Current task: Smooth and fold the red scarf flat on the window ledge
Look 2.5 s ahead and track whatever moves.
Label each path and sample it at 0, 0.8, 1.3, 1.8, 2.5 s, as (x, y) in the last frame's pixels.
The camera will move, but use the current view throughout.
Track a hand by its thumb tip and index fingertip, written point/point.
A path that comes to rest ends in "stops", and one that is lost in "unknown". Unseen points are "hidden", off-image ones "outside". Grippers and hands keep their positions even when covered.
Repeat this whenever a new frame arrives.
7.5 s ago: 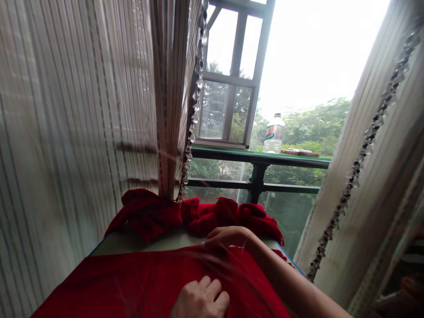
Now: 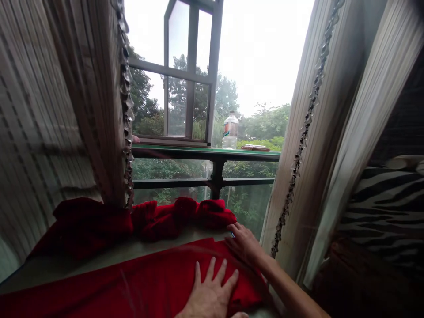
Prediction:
long red fringed scarf: (159, 284) (135, 291) (140, 292) (140, 290) (143, 289)
right hand: (228, 239)/(225, 235) (205, 236)/(202, 235) (195, 239)/(196, 242) (194, 236)/(200, 243) (205, 231)/(209, 235)

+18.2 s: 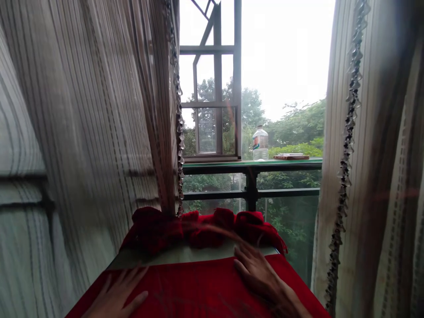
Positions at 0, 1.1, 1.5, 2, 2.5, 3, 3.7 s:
long red fringed scarf: (195, 288) (169, 290) (173, 297) (164, 296) (164, 297) (147, 300) (149, 301)
left hand: (149, 294)/(154, 268) outside/(217, 269) (212, 317)/(221, 282) (211, 296)/(208, 266) (217, 305)/(215, 268) (201, 283)/(197, 262) (209, 289)/(205, 265)
right hand: (234, 261)/(233, 251) (210, 283)/(208, 260) (216, 287)/(214, 264) (213, 293)/(214, 264) (214, 290)/(211, 266) (214, 288)/(214, 267) (211, 291)/(210, 267)

